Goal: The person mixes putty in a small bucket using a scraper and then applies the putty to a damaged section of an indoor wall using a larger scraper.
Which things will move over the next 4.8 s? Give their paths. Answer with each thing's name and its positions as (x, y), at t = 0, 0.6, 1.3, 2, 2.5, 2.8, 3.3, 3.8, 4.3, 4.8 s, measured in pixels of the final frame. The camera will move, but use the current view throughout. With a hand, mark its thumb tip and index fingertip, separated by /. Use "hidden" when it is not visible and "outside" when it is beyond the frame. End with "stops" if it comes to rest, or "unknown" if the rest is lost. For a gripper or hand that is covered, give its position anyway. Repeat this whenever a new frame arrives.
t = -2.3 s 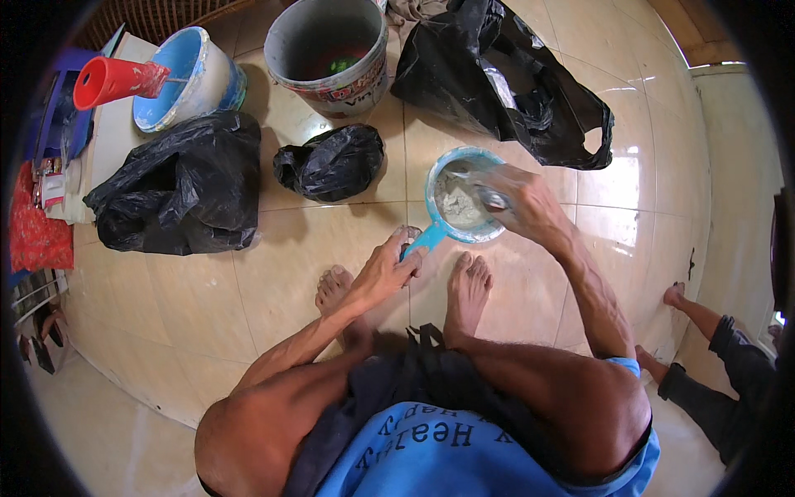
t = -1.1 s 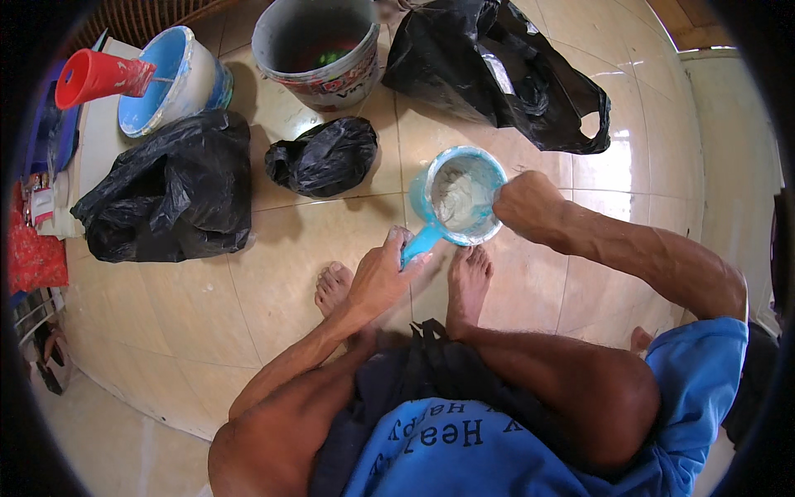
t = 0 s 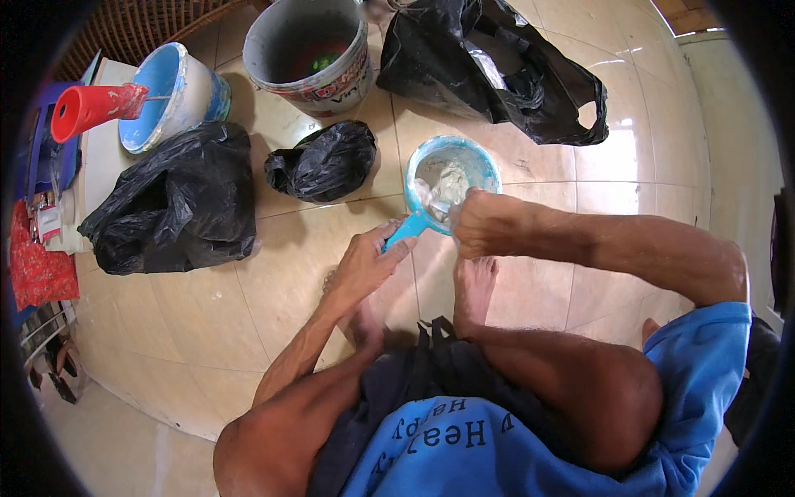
small metal scraper: (446, 209) (467, 192) (441, 205) (439, 185) (454, 186) (457, 185) (458, 172) (471, 188) (478, 189) (461, 188)
right hand: (482, 218)/(486, 219) (501, 192)/(508, 192) (480, 206)/(482, 206) (489, 191)/(489, 191) (491, 188)/(491, 188) (490, 188)/(489, 186) (498, 188)/(499, 185) (504, 209)/(514, 209) (514, 192)/(518, 191) (489, 193)/(495, 189)

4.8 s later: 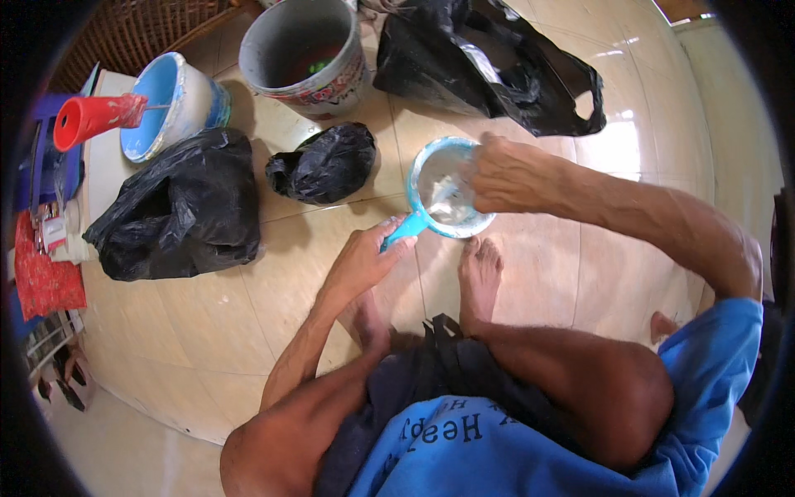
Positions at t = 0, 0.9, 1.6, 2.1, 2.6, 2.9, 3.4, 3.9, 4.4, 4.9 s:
small light-blue handled bucket of putty: (452, 188) (448, 186) (434, 186) (437, 181) (450, 185) stops
small metal scraper: (463, 184) (474, 182) (452, 190) (460, 196) (453, 199) (452, 178) (447, 204) (453, 200) (472, 174) (435, 171)
left hand: (412, 243)/(401, 221) (407, 244)/(401, 224) (396, 247)/(388, 231) (399, 243)/(391, 225) (411, 243)/(402, 218) (409, 245)/(401, 222) (411, 243)/(404, 222) (410, 242)/(400, 220) (412, 243)/(405, 224) (409, 238)/(399, 209)
right hand: (491, 188)/(497, 183) (502, 184)/(515, 187) (479, 187)/(480, 181) (489, 190)/(494, 189) (497, 192)/(499, 189) (487, 171)/(488, 169) (486, 196)/(488, 197) (484, 201)/(486, 201) (504, 181)/(503, 177) (477, 176)/(481, 174)

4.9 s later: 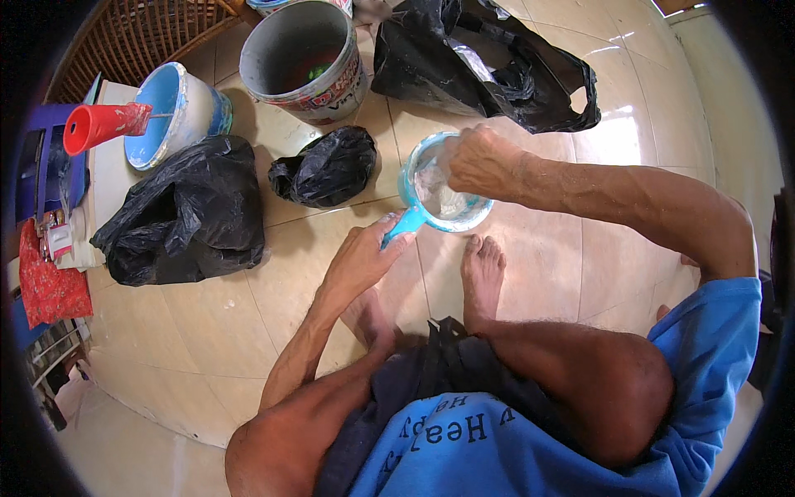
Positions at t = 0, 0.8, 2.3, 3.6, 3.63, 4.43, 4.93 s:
small metal scraper: (436, 171) (464, 172) (454, 171) (423, 178) (425, 179) (470, 193) (460, 185)
left hand: (412, 237)/(401, 209) (417, 239)/(406, 219) (414, 235)/(407, 211) (400, 240)/(391, 218) (399, 241)/(389, 218) (409, 240)/(395, 217) (405, 244)/(390, 222)
right hand: (477, 175)/(480, 173) (494, 184)/(495, 185) (492, 182)/(496, 183) (469, 186)/(475, 179) (464, 192)/(470, 184) (510, 196)/(514, 189) (493, 193)/(500, 190)

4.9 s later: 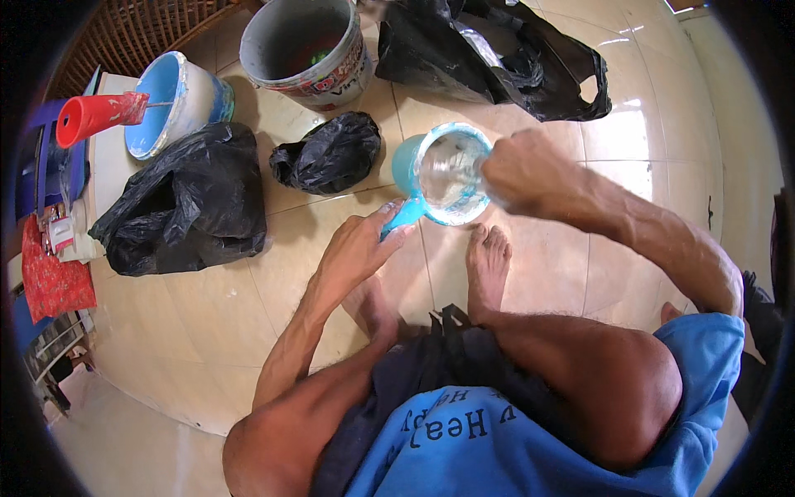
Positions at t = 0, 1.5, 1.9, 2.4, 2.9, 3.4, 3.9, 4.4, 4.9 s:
small metal scraper: (468, 173) (462, 191) (478, 144) (460, 163) (443, 145) (470, 149) (490, 206) (472, 157) (459, 154)
left hand: (410, 232)/(395, 209) (410, 229)/(400, 205) (407, 226)/(398, 202) (405, 227)/(395, 204) (407, 223)/(393, 197) (420, 230)/(409, 202) (424, 239)/(418, 211) (404, 223)/(394, 208) (406, 222)/(396, 203)
right hand: (502, 182)/(509, 179) (497, 177)/(503, 173) (501, 165)/(507, 164) (481, 162)/(490, 160) (487, 155)/(493, 153) (507, 152)/(508, 148) (500, 218)/(515, 227) (503, 162)/(513, 162) (494, 169)/(497, 172)

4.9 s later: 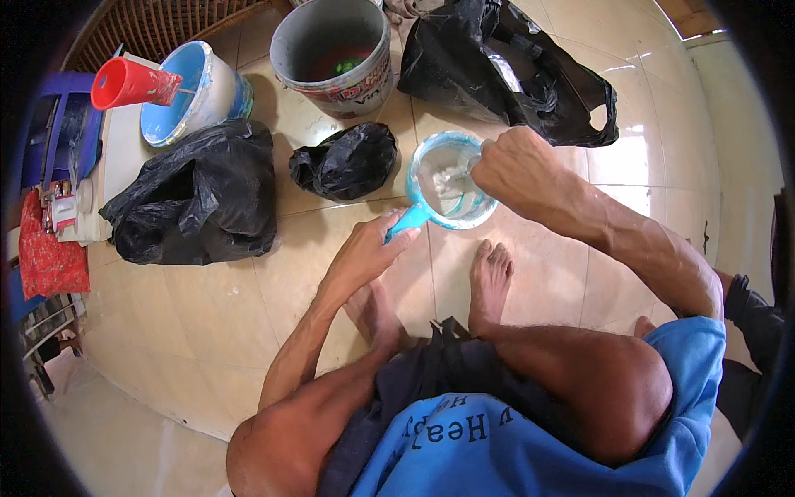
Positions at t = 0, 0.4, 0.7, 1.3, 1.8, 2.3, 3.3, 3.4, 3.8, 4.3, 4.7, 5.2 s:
small light-blue handled bucket of putty: (452, 180) (447, 183) (445, 186) (441, 194) (431, 219) (209, 481) hidden hidden hidden hidden hidden hidden
small metal scraper: (465, 171) (460, 185) (474, 193) (474, 221) (473, 259) outside hidden hidden hidden hidden hidden hidden
left hand: (412, 234)/(401, 215) (411, 236)/(401, 222) (399, 243)/(388, 228) (404, 247)/(391, 241) (366, 293)/(354, 284) outside unknown
right hand: (496, 187)/(499, 189) (494, 198)/(498, 200) (493, 217)/(496, 200) (566, 308)/(553, 261) (516, 361)/(531, 350) (617, 413)/(612, 393) (118, 486)/(163, 496) unknown

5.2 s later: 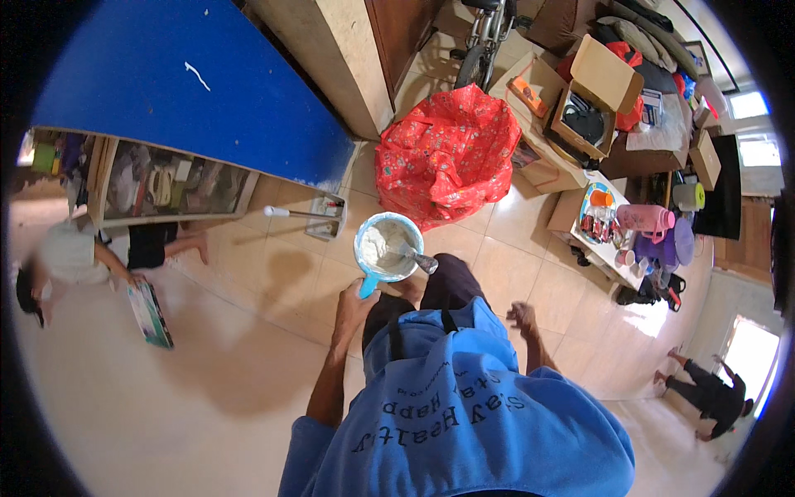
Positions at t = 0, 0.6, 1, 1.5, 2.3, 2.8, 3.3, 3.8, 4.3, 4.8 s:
small light-blue handled bucket of putty: (389, 247) (329, 201) (316, 179) (309, 173) (295, 168) (290, 161) (283, 169) (235, 213) (191, 210) (170, 246)
small metal scraper: (415, 257) (350, 222) (334, 199) (323, 194) (311, 188) (307, 177) (298, 191) (245, 240) (203, 227) (181, 251)
left hand: (376, 293)/(369, 290) (300, 239)/(298, 234) (282, 213)/(284, 207) (274, 204)/(276, 200) (261, 199)/(263, 195) (261, 196)/(261, 195) (248, 206)/(259, 192) (207, 244)/(214, 234) (177, 250)/(181, 243) (165, 280)/(168, 278)
right hand: (509, 303)/(506, 306) (426, 271)/(423, 275) (399, 248)/(398, 253) (384, 250)/(383, 254) (356, 56)/(372, 51) (359, 25)/(355, 33) (357, 36)/(366, 49) (373, 113)/(386, 121) (369, 188)/(379, 196) (302, 217)/(313, 227)

